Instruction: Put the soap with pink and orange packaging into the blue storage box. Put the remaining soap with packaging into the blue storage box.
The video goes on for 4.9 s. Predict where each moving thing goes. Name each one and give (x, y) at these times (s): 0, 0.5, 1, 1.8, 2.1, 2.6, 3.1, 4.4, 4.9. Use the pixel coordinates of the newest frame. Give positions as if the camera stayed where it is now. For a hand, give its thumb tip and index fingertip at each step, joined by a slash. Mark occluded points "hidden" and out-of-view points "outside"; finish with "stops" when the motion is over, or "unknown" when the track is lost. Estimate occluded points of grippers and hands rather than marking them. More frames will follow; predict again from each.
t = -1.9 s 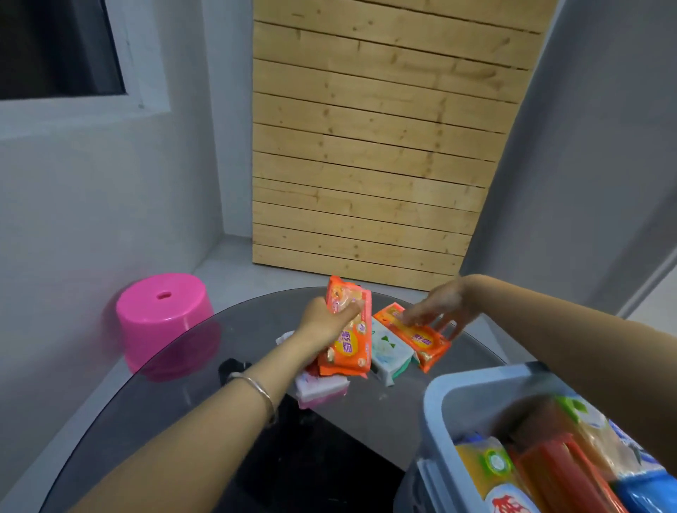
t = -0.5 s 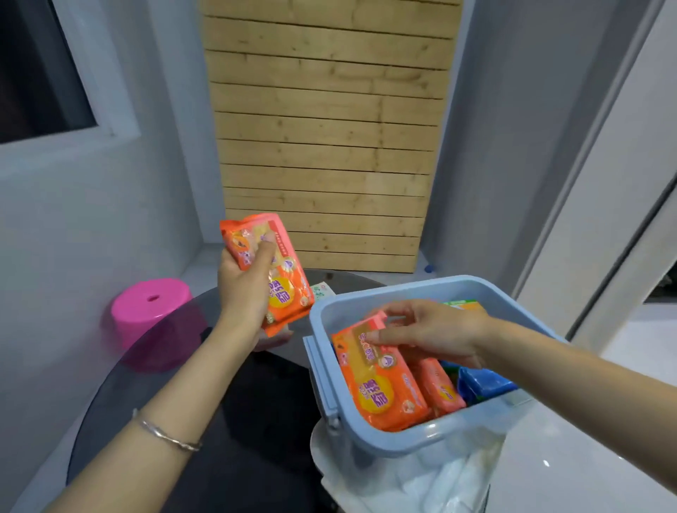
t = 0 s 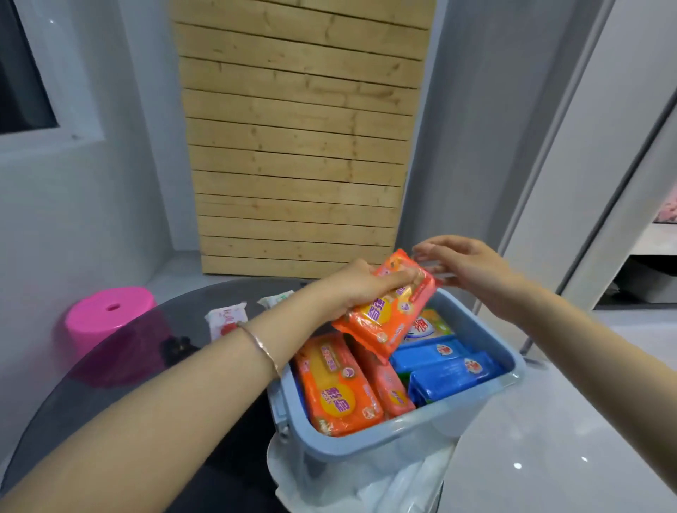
orange soap pack: (387, 305) (419, 325) (404, 310) stops
pink and white rose soap pack: (227, 322) (227, 322) (227, 322) (242, 327) (273, 240) (442, 349) (424, 351) stops
green and white soap pack: (277, 300) (277, 300) (277, 300) (277, 300) (277, 300) (277, 300) (277, 300) (305, 255) (352, 354)
left hand: (418, 274)/(395, 290) (427, 340)/(424, 296) (353, 272)/(353, 260) (252, 331)/(227, 309) (289, 251)/(250, 202) (445, 365)/(453, 308) (407, 322)/(404, 282) (321, 274)/(305, 222) (375, 381)/(335, 289)
right hand: (420, 247)/(412, 252) (443, 274)/(430, 282) (414, 268)/(404, 279) (311, 265)/(303, 276) (350, 234)/(340, 235) (459, 225)/(437, 238) (426, 242)/(406, 256) (376, 246)/(367, 255) (416, 284)/(418, 277)

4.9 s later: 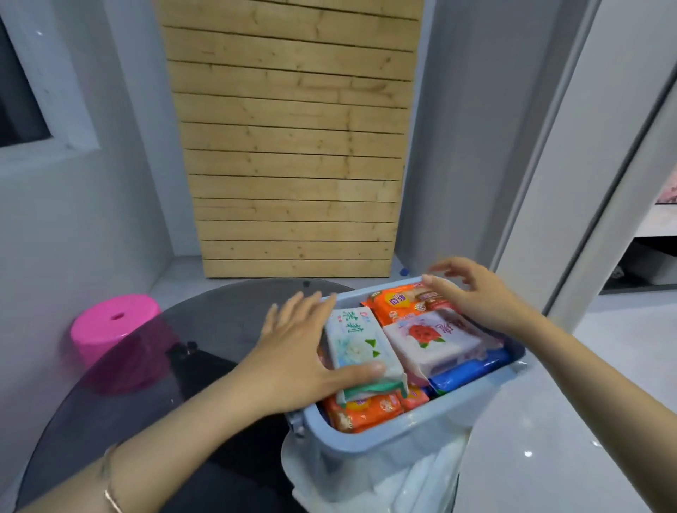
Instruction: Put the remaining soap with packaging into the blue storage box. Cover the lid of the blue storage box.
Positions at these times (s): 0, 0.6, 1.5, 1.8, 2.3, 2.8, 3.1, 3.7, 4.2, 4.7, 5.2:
green and white soap pack: (362, 351) (129, 327) (129, 327) (129, 327) (129, 327) (129, 327) (129, 327) (129, 327) (129, 327) hidden hidden
blue storage box: (404, 376) (399, 382) (214, 341) (184, 353) (165, 380) stops
white box lid with handle: (376, 478) (376, 478) (376, 478) (376, 478) (376, 478) (384, 440) (396, 438) (387, 176) (216, 247) (202, 303) (205, 309)
left hand: (387, 378)/(341, 286) (321, 331)/(299, 319) (114, 270)/(139, 277) (90, 291)/(113, 299) (56, 297)/(63, 291) (300, 429)/(287, 407) (315, 414)/(309, 418) (294, 199)/(279, 183) (97, 222)/(91, 239) (104, 288)/(86, 301) (101, 296)/(96, 304)
right hand: (422, 277)/(424, 270) (455, 315)/(459, 321) (278, 254)/(309, 279) (252, 275)/(275, 292) (299, 321)/(309, 319) (312, 485)/(315, 488) outside/(323, 512) (573, 125)/(538, 124) (313, 219)/(316, 215) (281, 277)/(280, 275) (278, 285)/(285, 297)

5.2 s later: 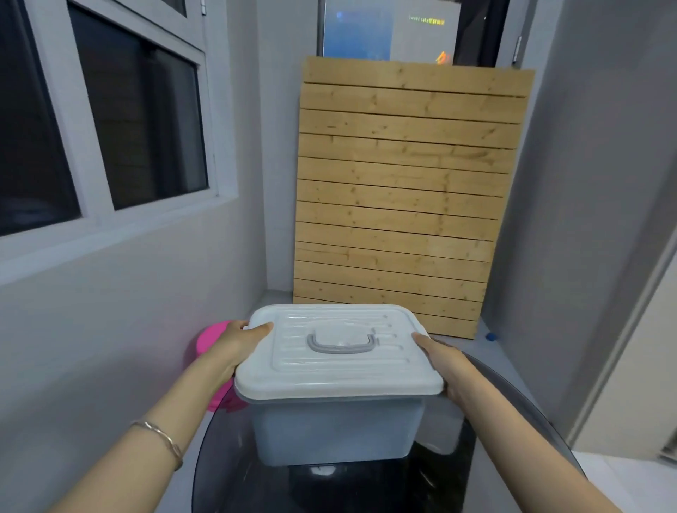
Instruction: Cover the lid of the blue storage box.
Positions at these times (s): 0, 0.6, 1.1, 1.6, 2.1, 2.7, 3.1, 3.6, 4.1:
white box lid with handle: (340, 347) (334, 343) (337, 348) (361, 351) (370, 350) stops
left hand: (271, 323)/(259, 328) (271, 322)/(265, 333) (270, 320)/(256, 327) (274, 325)/(261, 327) (269, 348)/(266, 352) (256, 344)/(255, 331) (253, 341)/(256, 336) (254, 343)/(257, 343) (252, 347)/(256, 336)
right hand: (412, 336)/(412, 348) (410, 336)/(418, 350) (359, 301)/(363, 292) (269, 308)/(265, 305) (246, 325)/(263, 310) (244, 326)/(261, 311) (250, 321)/(263, 313) (241, 324)/(262, 309) (234, 327)/(262, 312)

